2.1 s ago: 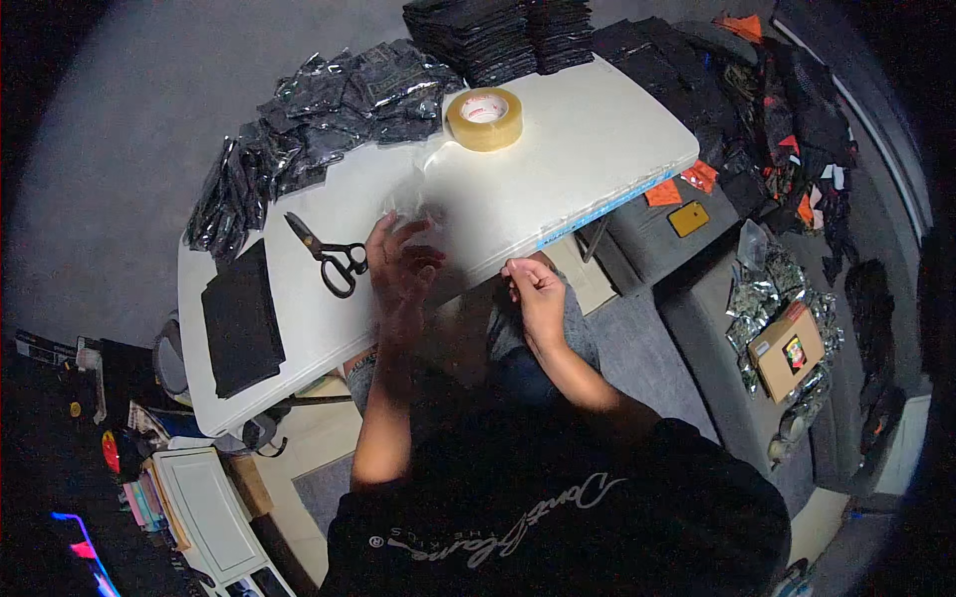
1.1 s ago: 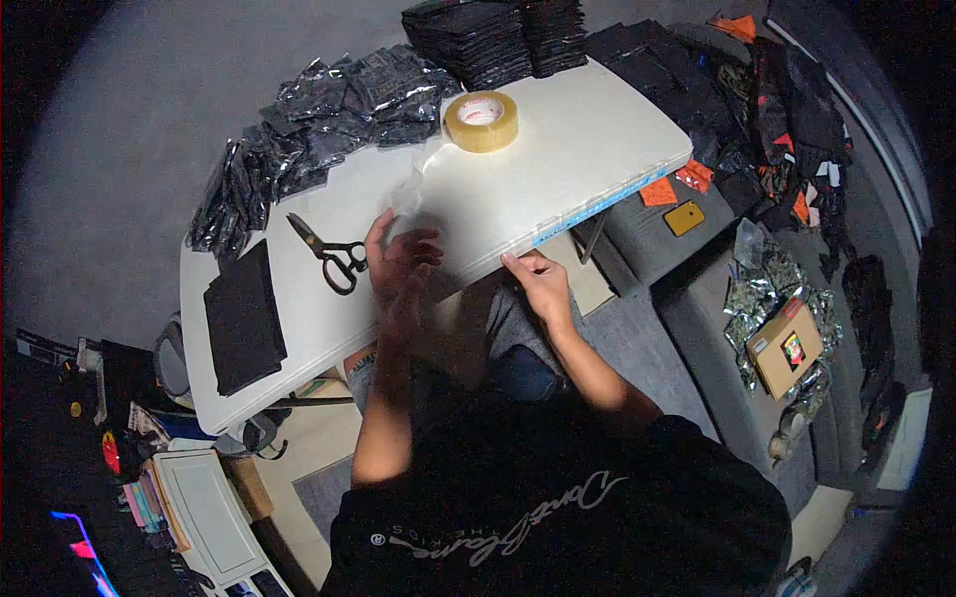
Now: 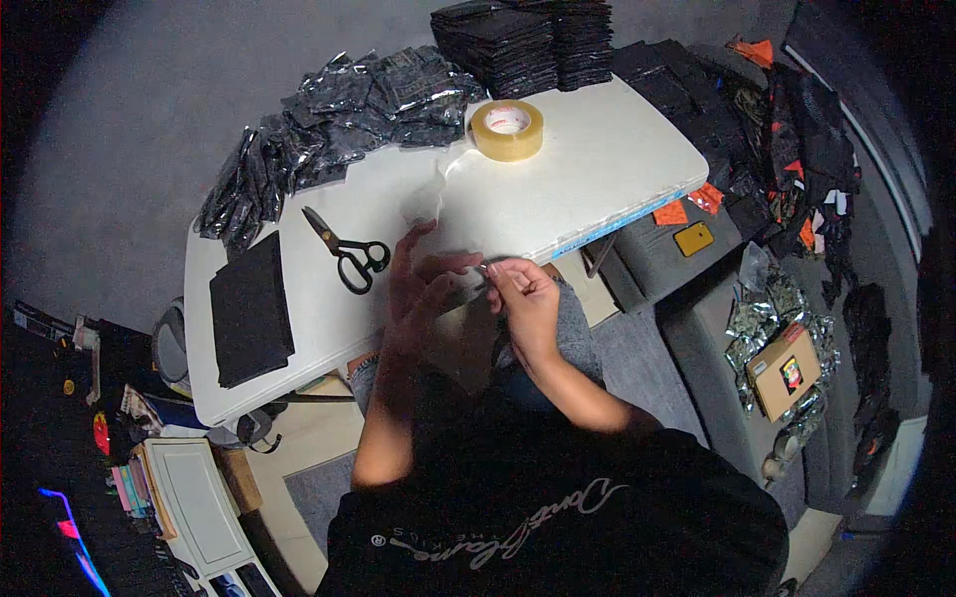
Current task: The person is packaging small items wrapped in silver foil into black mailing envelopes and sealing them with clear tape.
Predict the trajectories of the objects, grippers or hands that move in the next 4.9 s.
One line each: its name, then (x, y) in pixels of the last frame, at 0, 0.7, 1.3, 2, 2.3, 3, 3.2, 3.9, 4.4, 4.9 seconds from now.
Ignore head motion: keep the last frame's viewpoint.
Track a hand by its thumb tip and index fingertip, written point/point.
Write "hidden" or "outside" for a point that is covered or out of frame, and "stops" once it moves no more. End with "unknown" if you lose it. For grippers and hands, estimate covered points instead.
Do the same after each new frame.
left hand: (454, 275)/(432, 227) (416, 254)/(423, 234) (425, 261)/(427, 236) (427, 261)/(427, 237) (407, 268)/(417, 239) (440, 305)/(453, 274) (422, 274)/(430, 258) (469, 280)/(461, 274) (474, 286)/(470, 283) (476, 286)/(473, 285)
right hand: (494, 268)/(491, 268) (509, 287)/(507, 289) (511, 281)/(509, 283) (509, 278)/(514, 289) (489, 303)/(509, 312) (483, 270)/(475, 267) (493, 297)/(488, 292) (493, 301)/(488, 298) (487, 300)/(483, 293) (488, 294)/(506, 306)

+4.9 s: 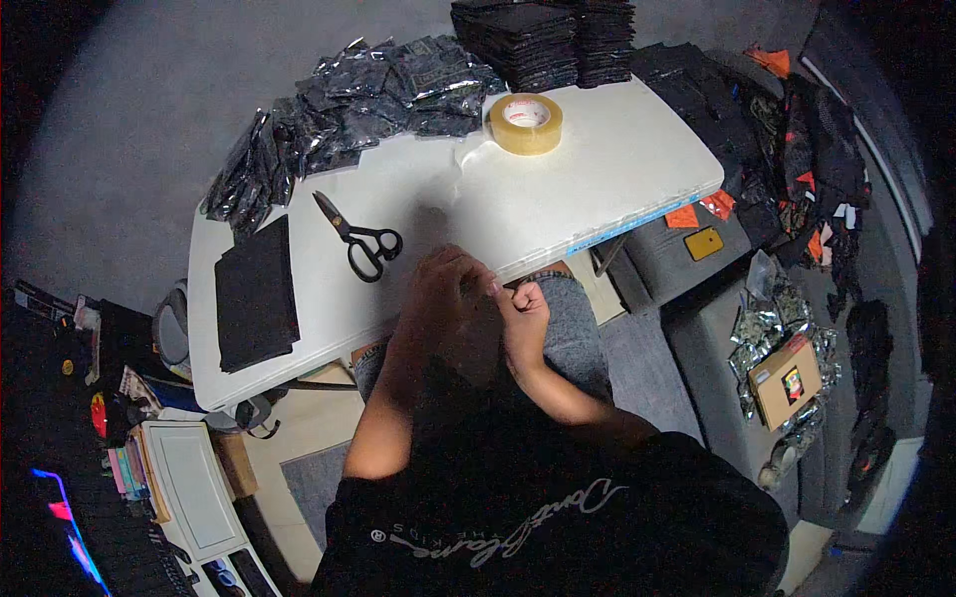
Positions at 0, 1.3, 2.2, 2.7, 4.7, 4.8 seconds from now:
left hand: (487, 279)/(483, 278) (422, 230)/(405, 223) (423, 214)/(410, 206) (408, 206)/(405, 203) (345, 234)/(351, 231) (345, 233)/(350, 231)
right hand: (497, 288)/(515, 301) (434, 203)/(426, 193) (424, 200)/(429, 188) (440, 187)/(422, 160) (533, 147)/(525, 126) (536, 146)/(529, 127)

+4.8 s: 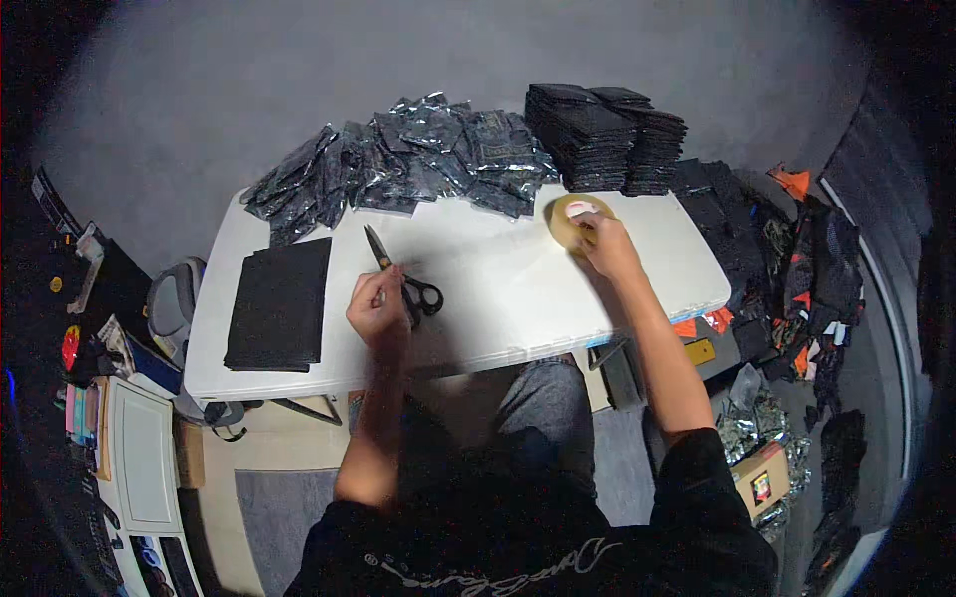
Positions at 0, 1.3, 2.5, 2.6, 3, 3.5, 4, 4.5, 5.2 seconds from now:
large black scissors: (405, 281) (405, 281) (388, 278) (386, 276) (404, 283) (417, 288) (474, 315) (435, 328) (421, 305)
left hand: (391, 272)/(395, 271) (365, 265)/(398, 260) (377, 253)/(365, 235) (372, 256)/(363, 239) (368, 257)/(368, 241) (365, 257)/(367, 240) (357, 253)/(366, 237) (346, 254)/(360, 235) (346, 260)/(361, 241)
right hand: (574, 238)/(572, 219) (421, 257)/(419, 253) (415, 306)/(418, 288) (409, 312)/(414, 296) (432, 292)/(436, 276) (450, 296)/(455, 293) (491, 369)/(472, 349) (443, 351)/(425, 361) (428, 336)/(414, 342)

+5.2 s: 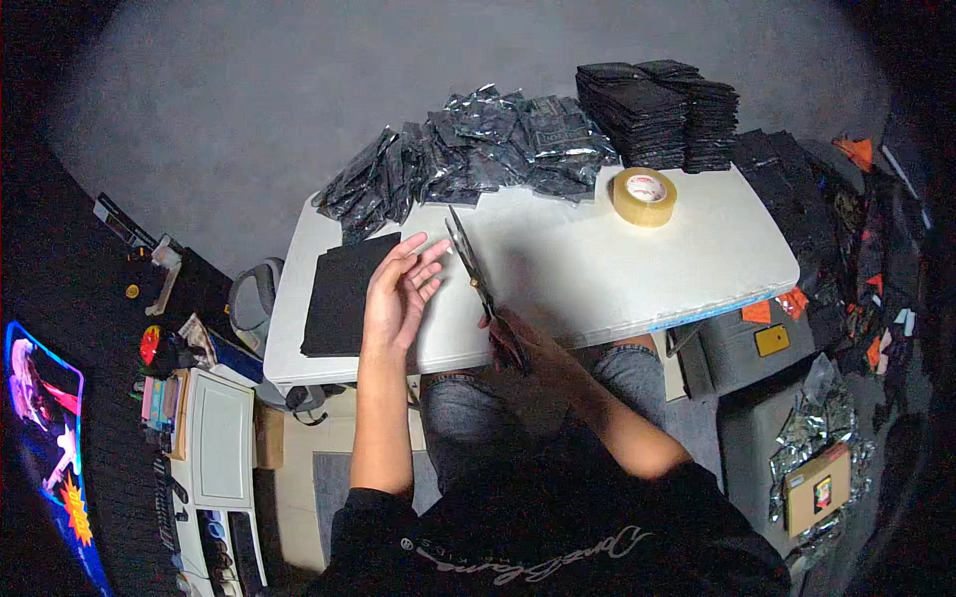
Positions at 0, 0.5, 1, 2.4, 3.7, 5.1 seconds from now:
large black scissors: (484, 296) (487, 291) (486, 292) (489, 291) (502, 326) (490, 300)
left hand: (410, 255)/(425, 237) (412, 257)/(428, 239) (411, 258)/(426, 239) (407, 247)/(424, 218) (434, 244)/(405, 226) (410, 249)/(403, 230)
right hand: (494, 326)/(482, 331) (494, 326)/(485, 327) (495, 326)/(489, 325) (501, 321)/(491, 326) (505, 361)/(495, 361) (502, 326)/(489, 334)

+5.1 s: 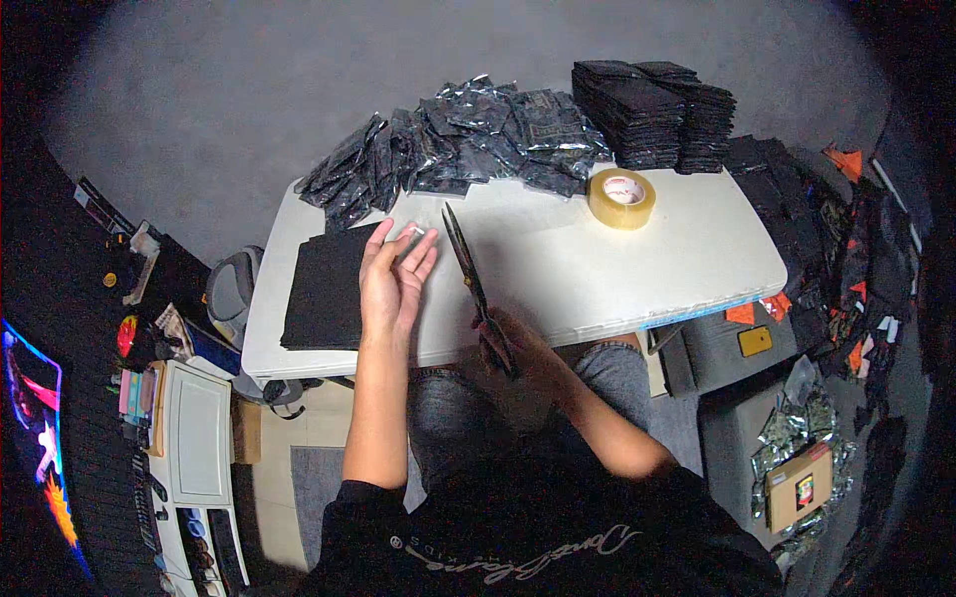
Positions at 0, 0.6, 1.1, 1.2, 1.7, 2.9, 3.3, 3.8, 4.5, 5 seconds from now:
large black scissors: (476, 294) (478, 295) (477, 295) (479, 294) (477, 295) (493, 296) (491, 294) (534, 305) (470, 223) (453, 226)
left hand: (398, 240)/(390, 220) (400, 240)/(393, 221) (399, 249)/(377, 221) (412, 248)/(381, 216) (414, 233)/(392, 200) (397, 237)/(383, 199) (392, 236)/(380, 198) (404, 247)/(381, 221) (384, 268)/(357, 235) (420, 266)/(389, 241)
right hand: (490, 321)/(476, 329) (487, 330)/(478, 330) (482, 333)/(479, 335) (481, 333)/(480, 335) (492, 325)/(478, 329) (498, 326)/(484, 327) (495, 319)/(482, 327) (542, 330)/(530, 323) (491, 230)/(494, 213) (484, 246)/(492, 229)

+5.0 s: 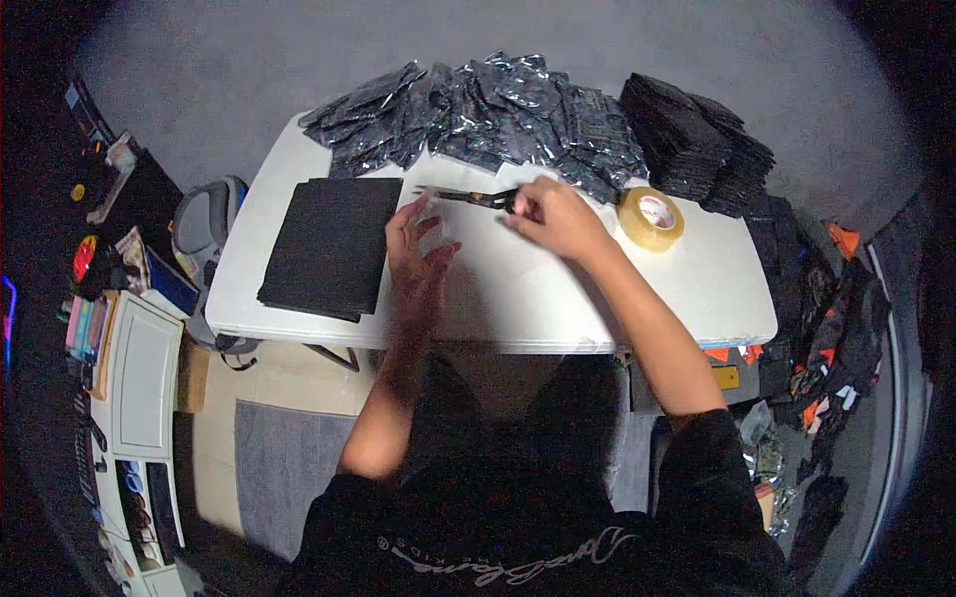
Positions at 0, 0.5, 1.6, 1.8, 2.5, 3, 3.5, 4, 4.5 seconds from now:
large black scissors: (485, 200) (502, 199) (502, 199) (502, 199) (489, 199) (523, 151) (575, 308) (516, 317) (518, 295)
left hand: (454, 238)/(417, 200) (455, 233)/(417, 195) (527, 229)/(468, 173) (510, 228)/(453, 175) (488, 243)/(434, 198) (488, 241)/(434, 196) (474, 220)/(427, 164) (475, 210)/(446, 148) (477, 205)/(447, 141)
right hand: (515, 230)/(527, 214) (521, 267)/(532, 267) (537, 254)/(551, 245) (559, 212)/(575, 215) (532, 208)/(522, 184) (567, 159)/(559, 137) (564, 337)/(542, 329) (522, 347)/(501, 360) (522, 320)/(503, 335)

